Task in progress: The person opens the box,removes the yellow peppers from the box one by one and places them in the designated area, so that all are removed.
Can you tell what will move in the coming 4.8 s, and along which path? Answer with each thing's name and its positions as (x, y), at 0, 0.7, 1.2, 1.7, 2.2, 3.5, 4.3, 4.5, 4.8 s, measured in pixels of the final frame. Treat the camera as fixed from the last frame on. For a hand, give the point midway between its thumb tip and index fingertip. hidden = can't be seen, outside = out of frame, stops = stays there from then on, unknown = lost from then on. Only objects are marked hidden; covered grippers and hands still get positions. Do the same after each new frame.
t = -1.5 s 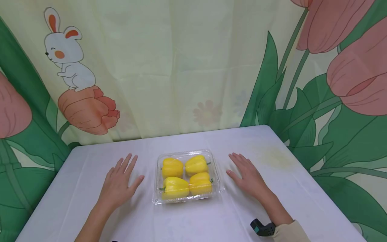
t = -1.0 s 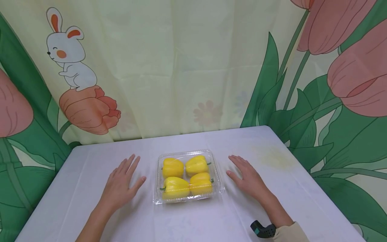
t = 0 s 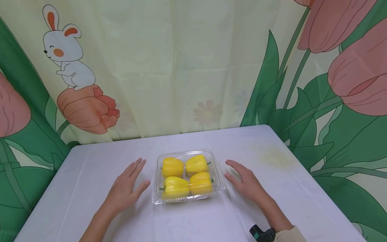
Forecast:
left hand: (149, 172) (152, 173) (153, 174) (154, 175) (158, 176) (162, 179) stops
right hand: (228, 169) (226, 172) (225, 175) (222, 177) (222, 178) (222, 184) (220, 187) stops

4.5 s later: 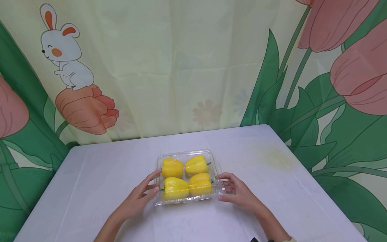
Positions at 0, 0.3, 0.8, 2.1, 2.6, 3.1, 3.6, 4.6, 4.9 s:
left hand: (162, 180) (162, 180) (162, 181) (162, 180) (161, 179) (160, 178) (157, 178) (159, 187) (159, 191)
right hand: (220, 188) (220, 189) (221, 190) (220, 193) (222, 194) (225, 190) (223, 183) (221, 176) (220, 174)

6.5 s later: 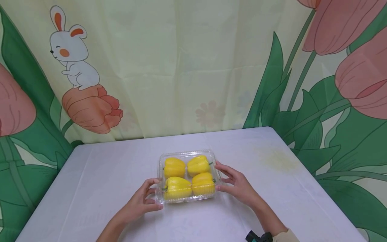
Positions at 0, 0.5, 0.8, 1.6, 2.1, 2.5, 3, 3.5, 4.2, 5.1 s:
left hand: (163, 194) (166, 201) (165, 200) (163, 197) (164, 190) (163, 187) (164, 188) (163, 185) (161, 180) (161, 178)
right hand: (216, 176) (213, 178) (217, 176) (221, 173) (224, 171) (220, 175) (219, 175) (220, 172) (217, 170) (211, 173)

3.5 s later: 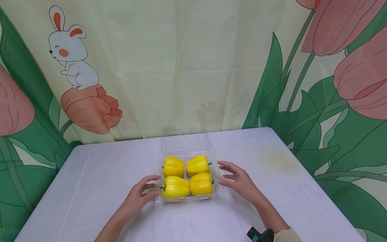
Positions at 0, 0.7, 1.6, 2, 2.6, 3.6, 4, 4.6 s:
left hand: (162, 185) (161, 181) (160, 178) (160, 177) stops
right hand: (219, 172) (216, 170) (210, 174) (207, 177) (205, 182) stops

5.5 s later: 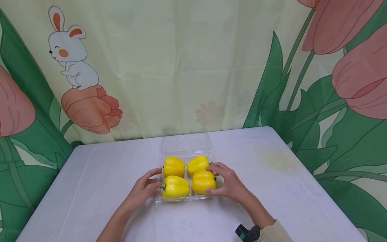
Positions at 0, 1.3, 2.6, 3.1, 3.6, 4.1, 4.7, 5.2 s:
yellow bell pepper: (204, 182) (208, 176) (215, 167) (218, 165) (221, 163) (222, 163) (223, 162) (225, 161)
right hand: (207, 181) (212, 174) (220, 165) (223, 164) (226, 162) (228, 161) (230, 160) (232, 159)

